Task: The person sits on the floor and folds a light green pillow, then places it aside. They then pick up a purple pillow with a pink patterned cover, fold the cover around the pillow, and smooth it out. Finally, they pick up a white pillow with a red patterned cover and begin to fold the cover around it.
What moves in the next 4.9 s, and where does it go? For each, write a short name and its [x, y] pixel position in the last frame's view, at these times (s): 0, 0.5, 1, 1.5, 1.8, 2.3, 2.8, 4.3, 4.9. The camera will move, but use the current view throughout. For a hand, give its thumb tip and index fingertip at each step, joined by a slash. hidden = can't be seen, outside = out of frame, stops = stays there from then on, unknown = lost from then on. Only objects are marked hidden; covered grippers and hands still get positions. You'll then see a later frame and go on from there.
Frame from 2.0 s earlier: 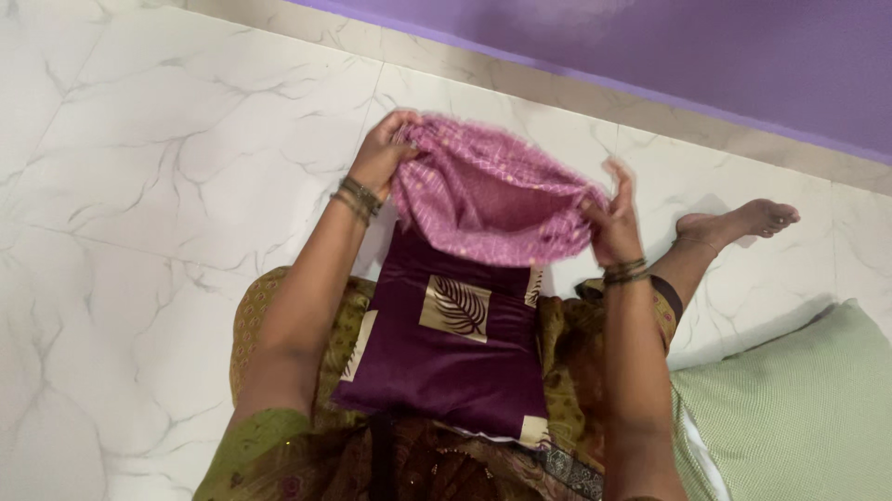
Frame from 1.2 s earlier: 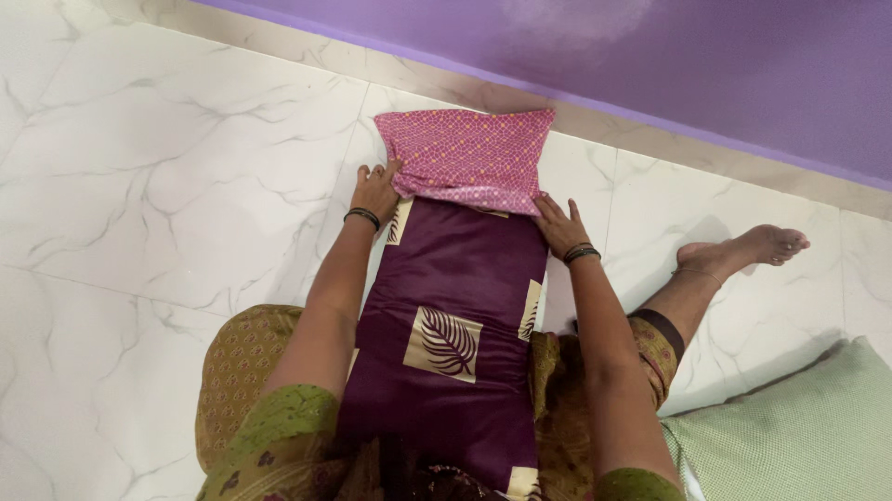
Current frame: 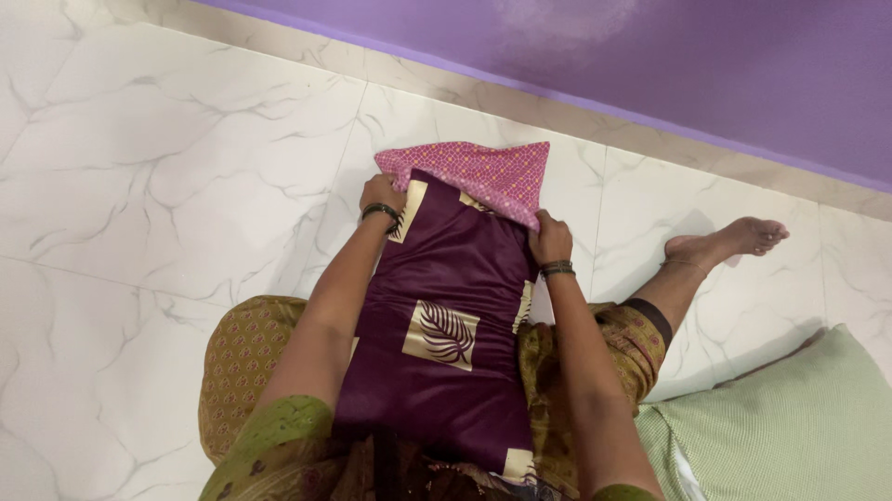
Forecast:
pink patterned pillowcase: [477, 173] [474, 187] [476, 187] [472, 188] [478, 186] [456, 202] [460, 197] [450, 249] [463, 218]
purple pillow with gold leaf print: [443, 327] [441, 330] [440, 326] [438, 323] [440, 319] [434, 328] [434, 320] [435, 365] [449, 322]
left hand: [409, 188]/[396, 177] [396, 207]/[402, 190] [389, 223]/[393, 210] [399, 217]/[396, 188] [406, 196]/[413, 180] [363, 236]/[369, 218] [405, 239]/[405, 227] [350, 299]/[358, 271] [386, 246]/[381, 232]
right hand: [533, 228]/[537, 212] [551, 255]/[545, 237] [539, 256]/[539, 244] [532, 252]/[532, 231] [511, 251]/[511, 239] [527, 277]/[525, 251] [527, 261]/[531, 249] [520, 349]/[516, 314] [531, 291]/[531, 285]

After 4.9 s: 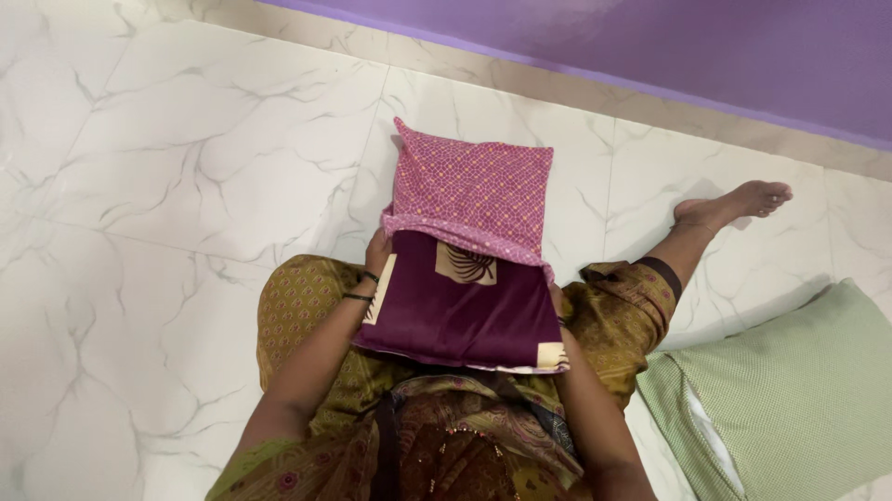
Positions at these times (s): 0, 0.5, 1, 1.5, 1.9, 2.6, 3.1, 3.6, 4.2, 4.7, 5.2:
pink patterned pillowcase: [470, 198] [472, 226] [466, 241] [475, 202] [473, 179] [478, 174] [475, 180] [468, 176] [466, 193] stops
purple pillow with gold leaf print: [461, 303] [454, 344] [454, 361] [474, 311] hidden hidden hidden hidden hidden hidden hidden
left hand: [397, 226]/[392, 214] [405, 283]/[400, 273] [402, 373]/[409, 307] [416, 273]/[422, 267] [419, 271]/[425, 258] [422, 253]/[420, 246] [427, 254]/[396, 222] [421, 267]/[394, 252] [440, 335]/[419, 344] [417, 317]/[401, 318] [438, 313]/[427, 268]
right hand: [537, 265]/[538, 261] [537, 317]/[533, 305] [508, 388]/[519, 328] [494, 340]/[509, 283] [528, 278]/[533, 267] [553, 266]/[559, 265] [586, 265]/[584, 274] [469, 279]/[480, 247] [444, 276]/[432, 260] [453, 272]/[439, 262] [505, 302]/[502, 289]

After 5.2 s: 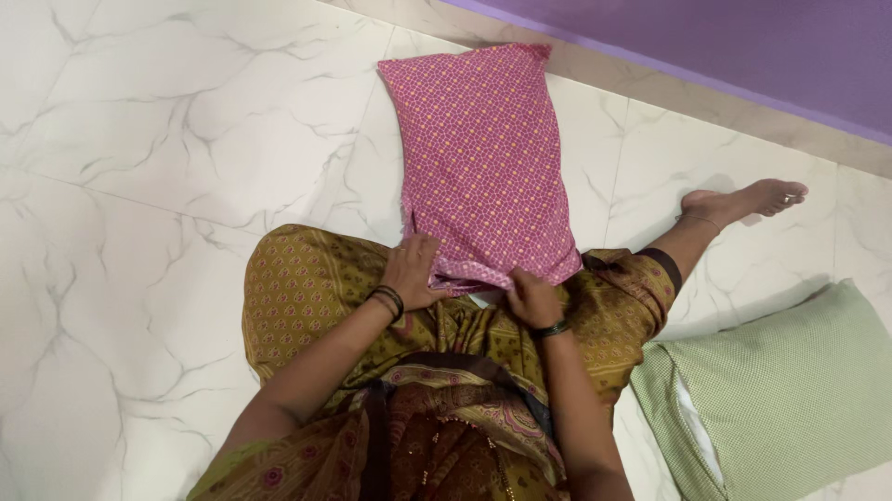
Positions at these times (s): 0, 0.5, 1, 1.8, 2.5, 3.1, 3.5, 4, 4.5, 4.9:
pink patterned pillowcase: [484, 170] [486, 174] [486, 174] [484, 172] [473, 182] [474, 193] [474, 189] [476, 190] [463, 199] [464, 196]
left hand: [443, 295]/[435, 248] [423, 279]/[425, 265] [427, 296]/[413, 291] [427, 229]/[432, 236] [416, 230]/[397, 228] [440, 283]/[445, 279] [354, 178]/[345, 189] [349, 157]/[350, 162] [314, 180]/[295, 204] [386, 196]/[371, 209]
right hand: [512, 288]/[510, 275] [575, 270]/[570, 268] [555, 264]/[572, 250] [546, 259]/[570, 242] [509, 289]/[544, 243] [569, 245]/[590, 239] [552, 256]/[572, 244] [535, 256]/[563, 234] stops

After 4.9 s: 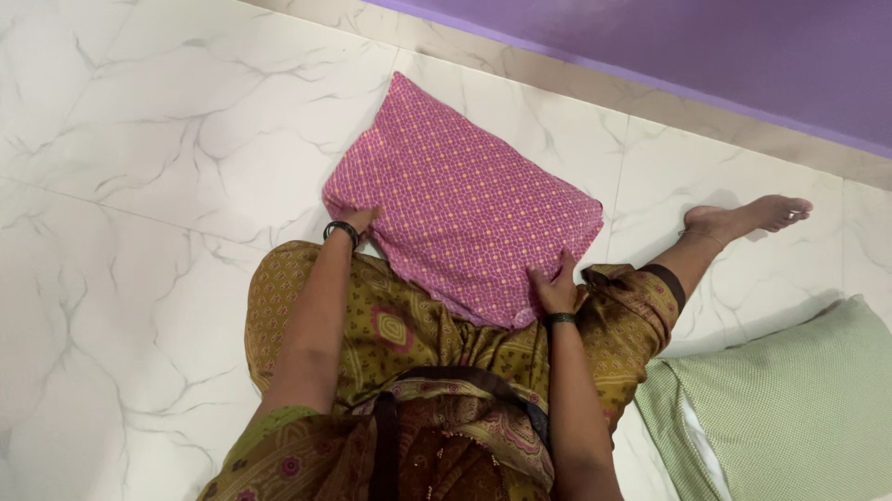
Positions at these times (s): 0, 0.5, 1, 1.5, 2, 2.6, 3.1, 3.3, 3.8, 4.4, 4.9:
pink patterned pillowcase: [463, 206] [430, 178] [426, 178] [432, 177] [431, 176] [432, 183] [430, 184] [432, 184] [429, 183] [425, 175] [455, 166]
left hand: [385, 208]/[371, 221] [362, 191]/[352, 193] [457, 267]/[435, 272] [476, 303]/[450, 303] [472, 307]/[448, 291] [451, 322]/[436, 309] [448, 322]/[429, 312] [451, 320]/[430, 313] [455, 316]/[431, 316] [461, 313]/[460, 296] [351, 197]/[311, 183]
right hand: [534, 267]/[567, 247] [515, 261]/[533, 243] [522, 271]/[523, 269] [507, 281]/[516, 275] [510, 276]/[519, 267] [541, 245]/[551, 231] [579, 210]/[570, 202] [583, 213]/[575, 201] [531, 221]/[566, 211] [431, 273]/[441, 224] [557, 231]/[586, 222]

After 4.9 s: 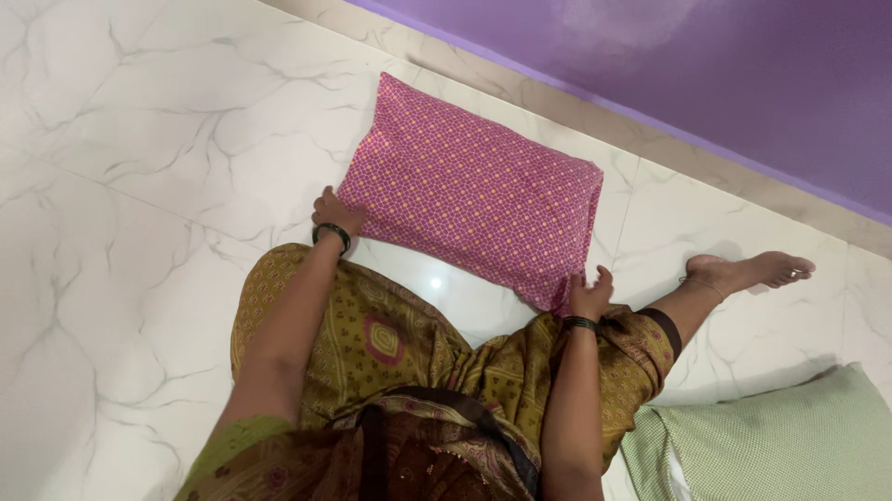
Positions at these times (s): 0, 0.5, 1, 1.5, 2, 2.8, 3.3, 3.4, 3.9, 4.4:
pink patterned pillowcase: [474, 192] [474, 188] [469, 256] [478, 232] [482, 226] [482, 226] [485, 230] [484, 230] [484, 232] [476, 229]
left hand: [366, 210]/[328, 192] [352, 201]/[348, 207] [318, 210]/[311, 219] [310, 149]/[295, 142] [360, 225]/[342, 235] [361, 220]/[339, 237] [362, 208]/[356, 216] [361, 205]/[356, 213] [364, 196]/[348, 185] [447, 243]/[438, 206]
right hand: [568, 269]/[598, 263] [539, 270]/[580, 254] [628, 285]/[624, 277] [635, 277]/[680, 268] [572, 298]/[600, 287] [595, 287]/[604, 288] [605, 274]/[624, 280] [598, 273]/[607, 277] [603, 280]/[625, 283] [490, 244]/[495, 220]

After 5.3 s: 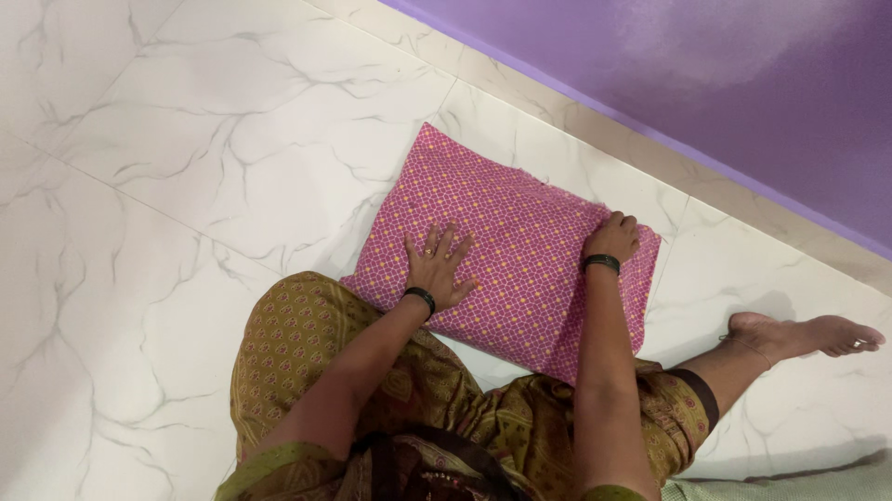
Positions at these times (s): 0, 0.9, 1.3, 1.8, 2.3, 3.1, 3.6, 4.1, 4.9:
left hand: [473, 278]/[468, 235] [468, 277]/[460, 236] [468, 276]/[460, 236] [461, 279]/[457, 234] [468, 275]/[452, 230] [460, 265]/[450, 225] [437, 245]/[412, 215] [431, 239]/[409, 210] [459, 174]/[438, 151]
right hand: [604, 226]/[612, 220] [645, 243]/[649, 250] [650, 244]/[653, 245] [483, 245]/[499, 221] [566, 260]/[597, 248] [469, 280]/[500, 259] [571, 304]/[602, 300] [586, 308]/[606, 313] [590, 311]/[609, 319]

